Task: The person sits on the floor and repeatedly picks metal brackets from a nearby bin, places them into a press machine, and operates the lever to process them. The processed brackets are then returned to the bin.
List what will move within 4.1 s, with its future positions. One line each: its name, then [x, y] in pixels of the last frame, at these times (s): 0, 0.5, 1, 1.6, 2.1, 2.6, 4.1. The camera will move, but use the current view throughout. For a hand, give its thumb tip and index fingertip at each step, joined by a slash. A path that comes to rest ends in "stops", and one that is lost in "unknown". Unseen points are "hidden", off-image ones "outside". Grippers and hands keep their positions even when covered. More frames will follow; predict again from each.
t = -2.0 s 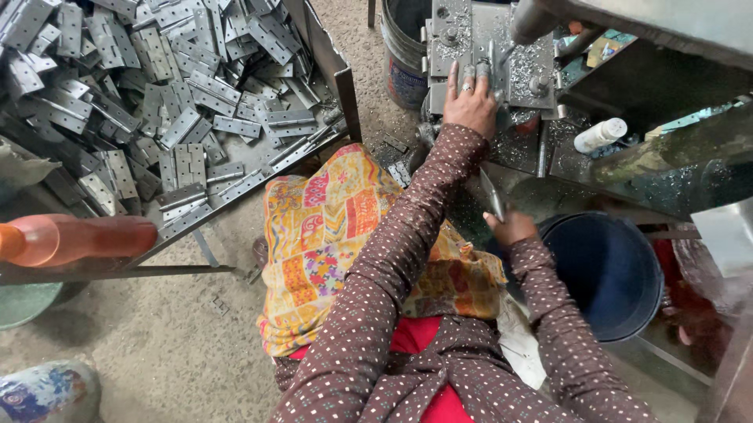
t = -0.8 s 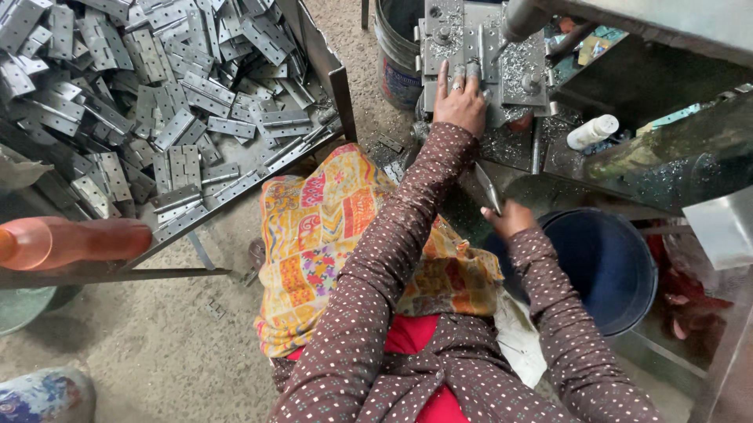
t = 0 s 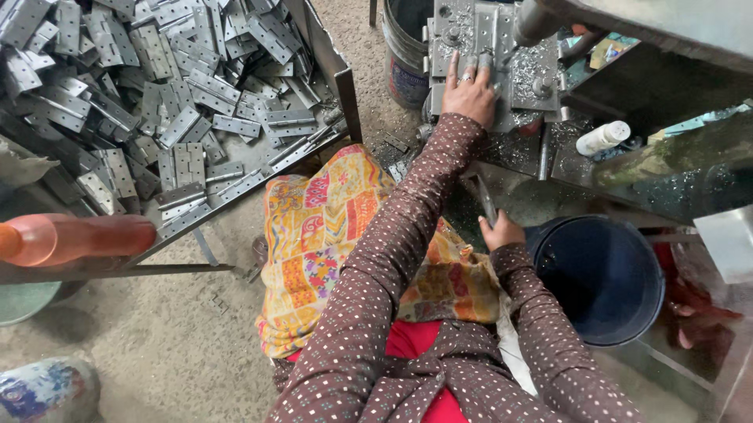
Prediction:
metal lever handle: [486, 200] [505, 195] [510, 192] [507, 184] [496, 191] [483, 201] [485, 198]
steel hinge bracket: [494, 35] [487, 37] [487, 37] [487, 37] [487, 37] [484, 28] [485, 8]
steel hinge bracket: hidden hidden [292, 86] [350, 101] [484, 105] [484, 88] [485, 69]
left hand: [494, 90]/[494, 87] [336, 97]/[322, 78] [302, 107]/[309, 87] [344, 127]/[329, 90] [483, 144]/[477, 117] [483, 107]/[474, 86] [484, 103]/[477, 102]
right hand: [482, 215]/[497, 215] [497, 217]/[515, 221] [499, 213]/[514, 218] [499, 205]/[520, 204] [494, 213]/[512, 210] [477, 215]/[495, 212] [479, 218]/[495, 220]

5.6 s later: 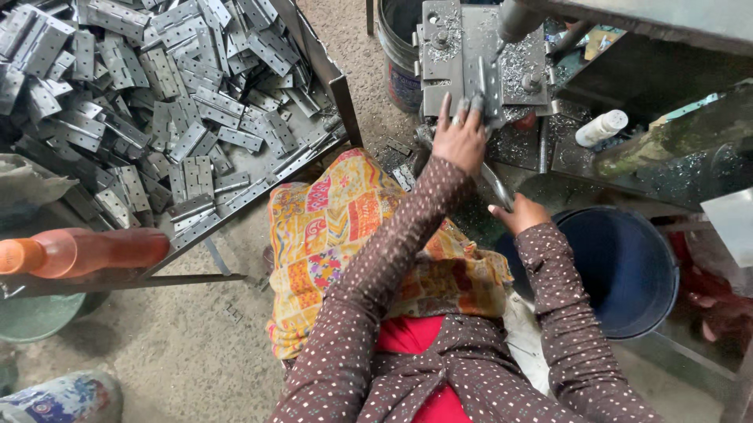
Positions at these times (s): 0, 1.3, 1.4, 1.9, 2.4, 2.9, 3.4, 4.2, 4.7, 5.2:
metal lever handle: [498, 188] [497, 193] [496, 193] [489, 197] [493, 195] [487, 202] [496, 184] [513, 189] [522, 188] [507, 186]
steel hinge bracket: [482, 89] [487, 92] [488, 90] [482, 84] [487, 68] [482, 61] [482, 41] stops
steel hinge bracket: hidden hidden hidden hidden hidden hidden hidden hidden [283, 115] [316, 126]
left hand: [488, 130]/[479, 121] [487, 122]/[482, 97] [486, 113]/[481, 88] [481, 110]/[476, 89] [481, 103]/[478, 92] [482, 95]/[478, 92] [490, 92]/[478, 90] [304, 124]/[286, 103] [279, 122]/[276, 101] [313, 131]/[311, 119]
right hand: [492, 209]/[516, 207] [492, 214]/[514, 213] [490, 216]/[507, 218] [485, 213]/[502, 212] [484, 217]/[500, 216] [483, 218]/[501, 217] [495, 212]/[517, 210] [505, 210]/[526, 217] [513, 209]/[534, 220] [499, 208]/[519, 209]

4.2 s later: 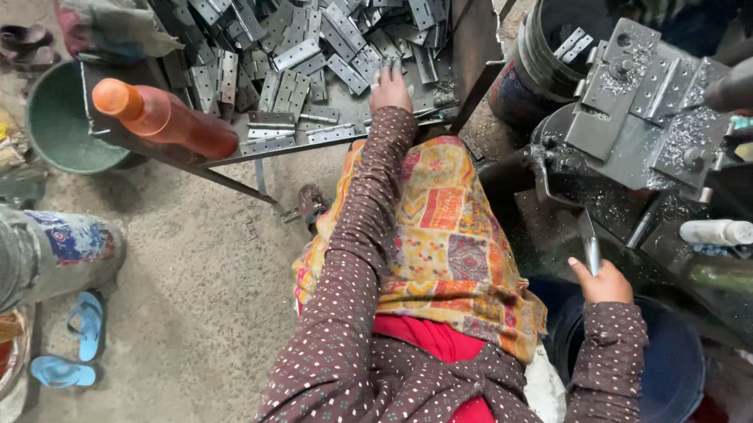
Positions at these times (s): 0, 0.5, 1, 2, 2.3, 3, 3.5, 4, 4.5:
metal lever handle: [589, 243] [600, 246] [585, 238] [556, 245] [561, 247] [572, 240] [555, 241] [558, 237] [580, 239]
steel hinge bracket: [665, 88] [665, 88] [665, 88] [671, 72] [671, 77] [675, 57] hidden hidden hidden
steel hinge bracket: hidden [385, 73] [436, 105] [631, 132] [632, 136] [639, 113] [643, 100] [655, 76] hidden
left hand: [405, 92]/[396, 63] [378, 80]/[384, 56] [431, 109]/[435, 96] [603, 161]/[610, 143] [612, 165]/[614, 149] [612, 148]/[613, 138] [617, 141]/[614, 130] [619, 117]/[616, 114] [604, 197]/[621, 176]
right hand: [573, 261]/[589, 275] [581, 264]/[597, 283] [569, 257]/[586, 265] [546, 257]/[561, 263] [546, 262]/[564, 266] [562, 263]/[577, 267] [542, 257]/[559, 264] [545, 252]/[558, 258] [564, 258]/[586, 266]

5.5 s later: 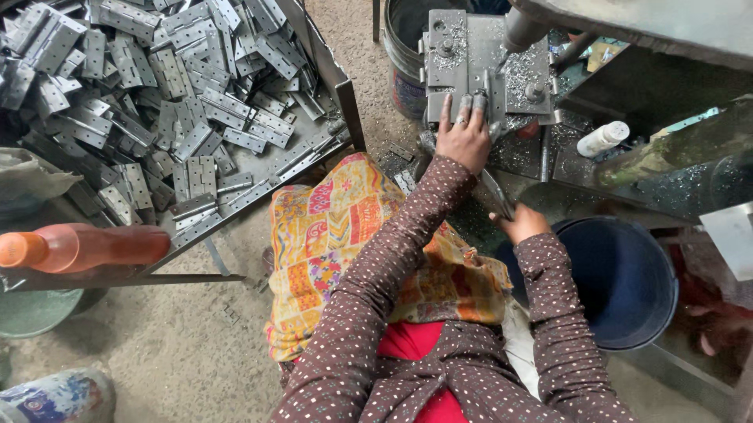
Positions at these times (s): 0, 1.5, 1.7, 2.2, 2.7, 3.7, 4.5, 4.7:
metal lever handle: [498, 195] [493, 200] [488, 205] [492, 204] [516, 194] [514, 189] [500, 193] [496, 197]
steel hinge bracket: [487, 99] [484, 65] [487, 61] [492, 42] [489, 45] stops
steel hinge bracket: hidden hidden hidden hidden hidden [266, 136] [489, 111] [485, 105]
left hand: [486, 125]/[481, 106] [484, 103]/[484, 103] [483, 107]/[480, 103] [488, 95]/[486, 99] [382, 109]/[365, 84] [277, 136]/[253, 132] [467, 150]/[465, 121] [479, 134]/[474, 119]
right hand: [491, 216]/[512, 214] [491, 224]/[509, 217] [481, 223]/[496, 223] [486, 217]/[503, 217] [511, 218]/[531, 222] [505, 209]/[525, 213] [490, 217]/[515, 217] [491, 216]/[514, 216]

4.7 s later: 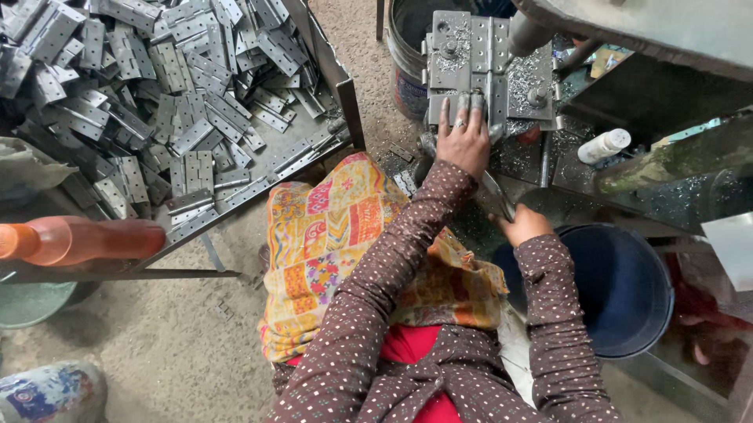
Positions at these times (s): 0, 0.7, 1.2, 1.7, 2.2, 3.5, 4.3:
steel hinge bracket: [489, 103] [491, 89] [488, 70] [492, 56] [497, 43] hidden hidden
steel hinge bracket: hidden hidden hidden hidden hidden [469, 95] [483, 80]
left hand: [483, 133]/[478, 118] [482, 115]/[481, 105] [480, 106]/[478, 101] [485, 103]/[485, 99] [490, 86]/[486, 90] [472, 123]/[456, 97] [491, 117]/[479, 100]
right hand: [493, 216]/[517, 217] [496, 222]/[521, 221] [484, 218]/[504, 220] [480, 223]/[495, 223] [483, 219]/[501, 220] [489, 221]/[508, 217] [487, 216]/[506, 223]

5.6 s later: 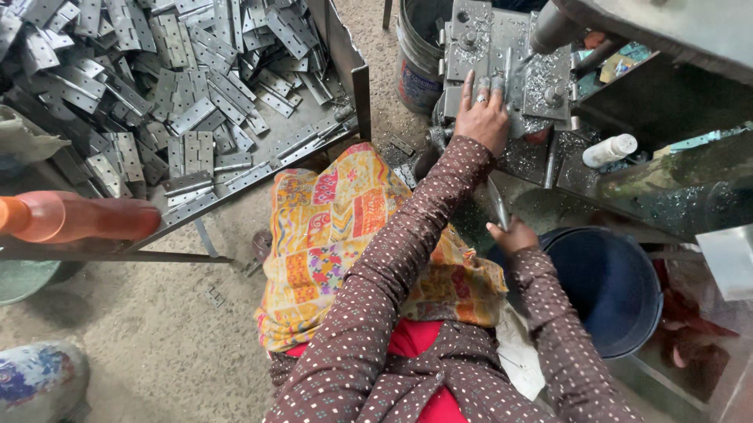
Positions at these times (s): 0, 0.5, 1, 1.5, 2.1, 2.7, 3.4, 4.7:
metal lever handle: [498, 204] [497, 202] [498, 210] [512, 197] [520, 212] [519, 183] [501, 192] [495, 199]
steel hinge bracket: [507, 76] [509, 52] [517, 47] [491, 43] [491, 43] [491, 43] [491, 43] [503, 6]
steel hinge bracket: hidden hidden hidden hidden [236, 90] [223, 98] [496, 95] [504, 62]
left hand: [499, 113]/[496, 100] [504, 102]/[497, 98] [511, 95]/[507, 94] [360, 131]/[348, 104] [251, 102]/[240, 91] [229, 114]/[215, 100] [503, 134]/[506, 104] [492, 104]/[491, 95]
right hand: [490, 225]/[506, 227] [488, 221]/[505, 219] [492, 221]/[508, 221] [499, 222]/[523, 224] [490, 220]/[515, 225] [510, 204]/[530, 204] [494, 208]/[514, 209] [485, 216]/[501, 217]

